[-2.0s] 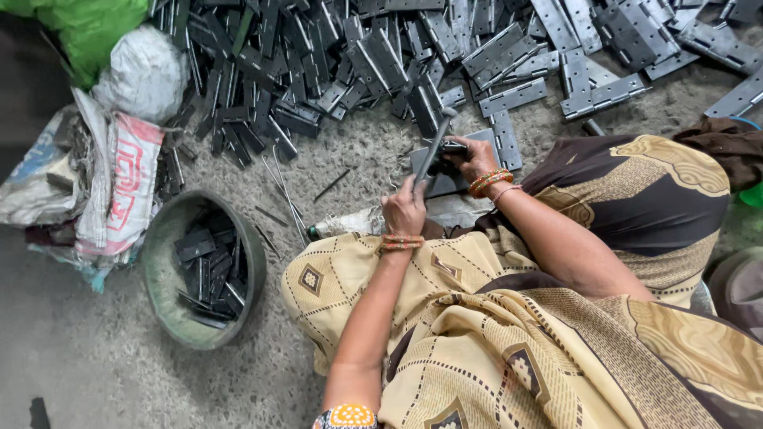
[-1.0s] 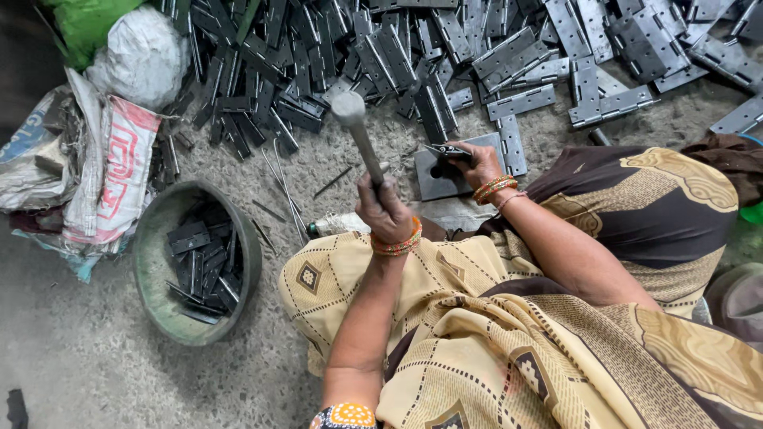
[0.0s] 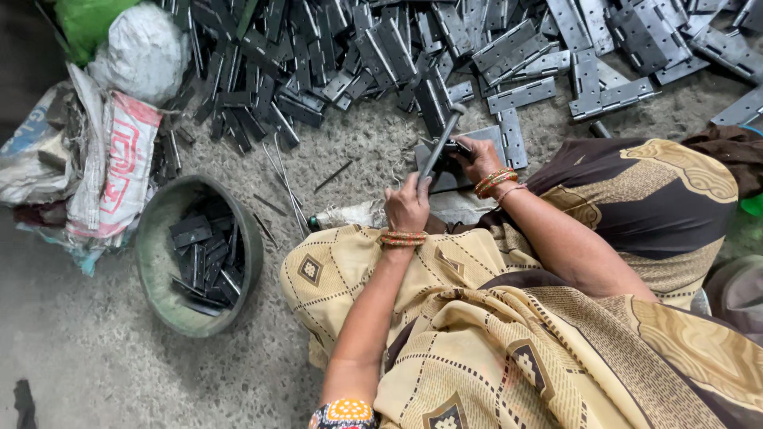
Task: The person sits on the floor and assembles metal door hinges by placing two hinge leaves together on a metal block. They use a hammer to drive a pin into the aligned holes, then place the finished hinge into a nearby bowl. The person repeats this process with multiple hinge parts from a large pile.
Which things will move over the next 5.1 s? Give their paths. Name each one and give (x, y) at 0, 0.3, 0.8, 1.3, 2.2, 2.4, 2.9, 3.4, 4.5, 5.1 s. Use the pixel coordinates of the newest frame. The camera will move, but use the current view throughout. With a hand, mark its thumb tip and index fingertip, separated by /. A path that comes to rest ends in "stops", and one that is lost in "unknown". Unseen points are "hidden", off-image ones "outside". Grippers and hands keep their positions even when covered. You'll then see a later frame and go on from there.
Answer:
long steel bolt used as a hammer: (439, 145) (376, 139) (416, 140) (454, 157) (401, 136) (423, 150) (363, 166) (367, 171) (378, 180) (378, 180)
steel door hinge: (454, 148) (448, 153) (449, 157) (442, 150) (443, 146) (447, 151) (449, 150) (458, 159) (442, 175) (305, 251)
left hand: (429, 178)/(424, 181) (391, 187)/(388, 171) (410, 175)/(407, 175) (439, 183)/(431, 183) (401, 183)/(398, 176) (416, 182)/(410, 187) (370, 175)/(377, 183) (385, 167)/(374, 164) (452, 176)/(442, 169) (256, 226)/(256, 224)
right hand: (452, 158)/(448, 142) (453, 160)/(448, 142) (453, 160)/(446, 143) (451, 155)/(447, 140) (450, 157)/(445, 140) (449, 158)/(443, 142) (455, 158)/(456, 152) (465, 150)/(469, 142) (472, 157)/(465, 160) (474, 159)/(471, 153)

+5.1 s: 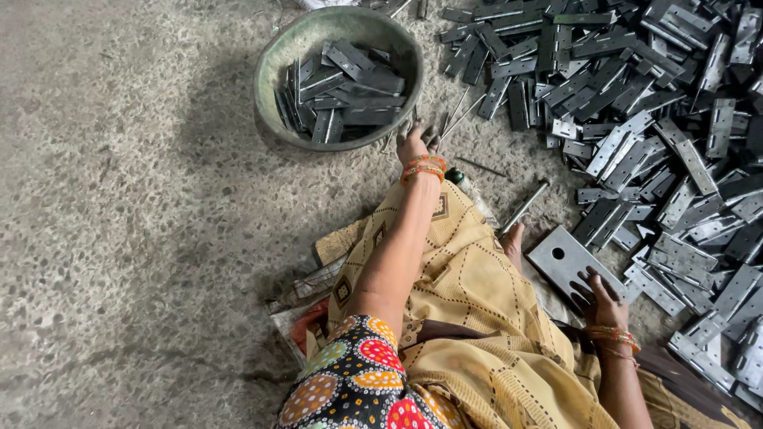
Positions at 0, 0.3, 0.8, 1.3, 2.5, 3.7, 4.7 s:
long steel bolt used as a hammer: (523, 207) (523, 207) (528, 205) (515, 207) (517, 206) (516, 206) (510, 197)
steel door hinge: (414, 180) (347, 146) stops
steel door hinge: (629, 292) (629, 292) (629, 292) (623, 299) (621, 299) (582, 273) (623, 299)
left hand: (424, 124)/(423, 122) (471, 148)/(474, 143) (515, 203)/(518, 203) (502, 215)/(497, 211) (502, 222)/(496, 215) (498, 224)/(497, 213) (501, 213)/(492, 214)
right hand: (597, 278)/(588, 271) (592, 283)/(591, 278) (610, 299)/(619, 299) (612, 315)/(618, 311) (592, 310)/(609, 319) (555, 293)/(579, 283) (603, 309)/(608, 315)

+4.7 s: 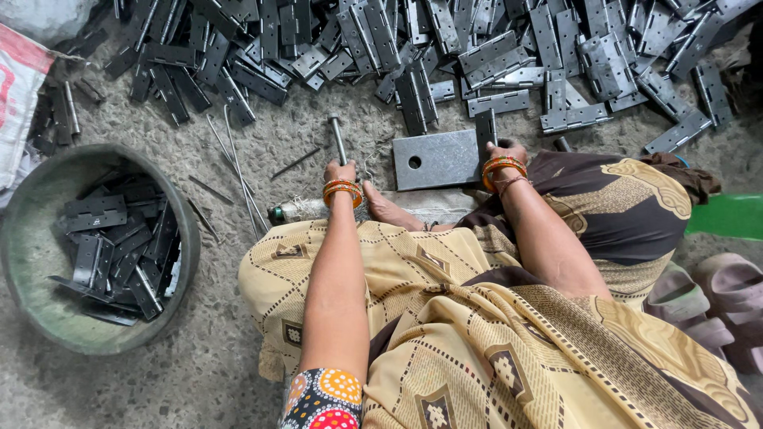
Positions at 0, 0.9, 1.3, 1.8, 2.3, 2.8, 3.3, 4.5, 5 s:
long steel bolt used as a hammer: (340, 145) (542, 51) (479, 127) (614, 43) (555, 40) (460, 136) (415, 140) (416, 148) (400, 168)
steel door hinge: (486, 133) (479, 137) (481, 141) (482, 152) (475, 135) (473, 136) (479, 145) (447, 155) (451, 157)
left hand: (351, 161)/(347, 167) (521, 88)/(518, 71) (461, 137)/(459, 131) (569, 82)/(578, 55) (526, 72)/(529, 47) (442, 157)/(443, 141) (418, 166)/(411, 160) (416, 168)/(411, 163) (437, 161)/(436, 147)
right hand: (489, 143)/(496, 142) (477, 154)/(489, 154) (481, 152)/(491, 154) (477, 155)/(489, 155) (475, 154)/(484, 152) (474, 155)/(486, 153) (470, 155)/(491, 148) (459, 162)/(464, 151) (508, 122)/(512, 118)

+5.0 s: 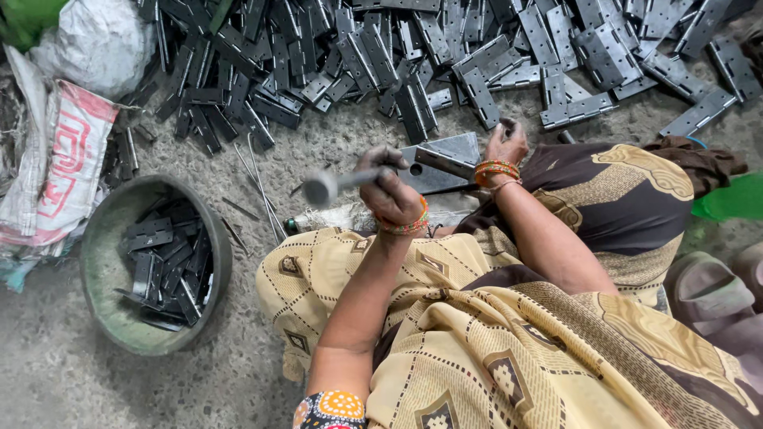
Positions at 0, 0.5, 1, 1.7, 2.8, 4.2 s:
long steel bolt used as a hammer: (354, 180) (429, 152) (434, 149) (402, 121) (427, 179) (418, 149)
steel door hinge: (445, 163) (452, 159) (448, 163) (453, 165) (469, 153) (468, 148)
left hand: (389, 172)/(388, 158) (432, 168)/(429, 182) (432, 181)/(427, 189) (408, 168)/(410, 166) (413, 192)/(411, 203) (413, 180)/(409, 178)
right hand: (499, 124)/(504, 120) (499, 127)/(501, 122) (509, 124)/(510, 119) (468, 168)/(489, 152) (483, 157)/(501, 160) (480, 161)/(498, 162)

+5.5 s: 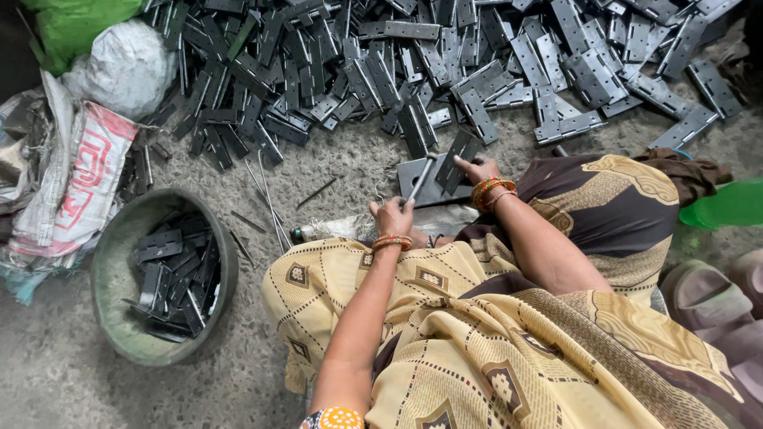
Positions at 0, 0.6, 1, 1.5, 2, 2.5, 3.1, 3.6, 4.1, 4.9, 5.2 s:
long steel bolt used as a hammer: (420, 182) (312, 133) (436, 170) (99, 306) (434, 163) (165, 304) (383, 113) (439, 145) (270, 131) (407, 146) (119, 244)
steel door hinge: (458, 163) (444, 162) (444, 173) (443, 167) (444, 167) (442, 167) (443, 163) (440, 162) (439, 165) stops
left hand: (411, 201)/(405, 207) (369, 189)/(363, 164) (429, 190)/(422, 188) (70, 323)/(49, 267) (424, 190)/(421, 200) (169, 341)/(191, 252) (377, 162)/(389, 168) (429, 173)/(424, 183) (339, 198)/(347, 178) (402, 173)/(404, 183) (240, 228)/(233, 177)
right hand: (457, 160)/(462, 166) (443, 167)/(442, 158) (441, 172)/(437, 162) (443, 171)/(441, 161) (440, 175)/(436, 169) (442, 170)/(439, 163) (443, 166)/(442, 160) (436, 166)/(433, 160) (439, 171)/(436, 165) (441, 170)/(439, 165) (436, 173)/(431, 166)

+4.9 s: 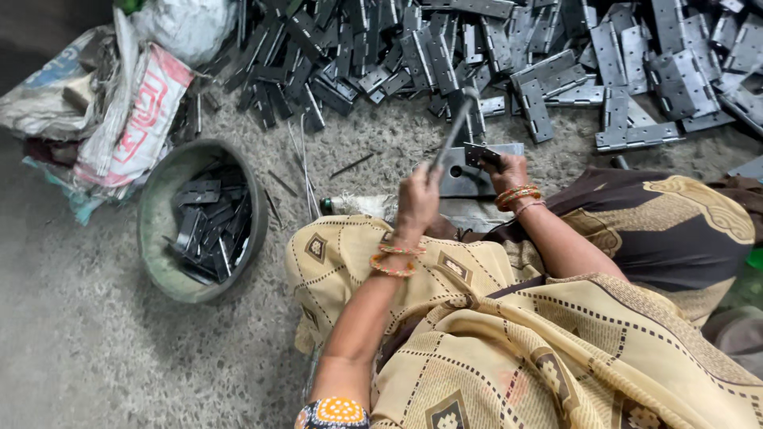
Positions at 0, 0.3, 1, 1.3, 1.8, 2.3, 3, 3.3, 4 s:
long steel bolt used as a hammer: (451, 136) (148, 221) (423, 93) (370, 158) (409, 151) (402, 154) stops
steel door hinge: (483, 157) (477, 158) (482, 154) (481, 152) (501, 161) (525, 149) (509, 166) (510, 168) (505, 148)
left hand: (441, 163)/(441, 172) (264, 212)/(265, 158) (419, 148)/(427, 148) (407, 175)/(411, 162) (416, 163)/(415, 174) (464, 159)/(445, 152) (501, 190)/(501, 167) (497, 191)/(496, 166) (495, 176)/(487, 166)
right hand: (484, 162)/(483, 156) (478, 164)/(475, 156) (481, 160)/(481, 155) (480, 161)/(479, 157) (499, 162)/(500, 152) (516, 136)/(513, 152) (500, 159)/(502, 162) (507, 164)/(506, 165) (493, 151)/(497, 153)

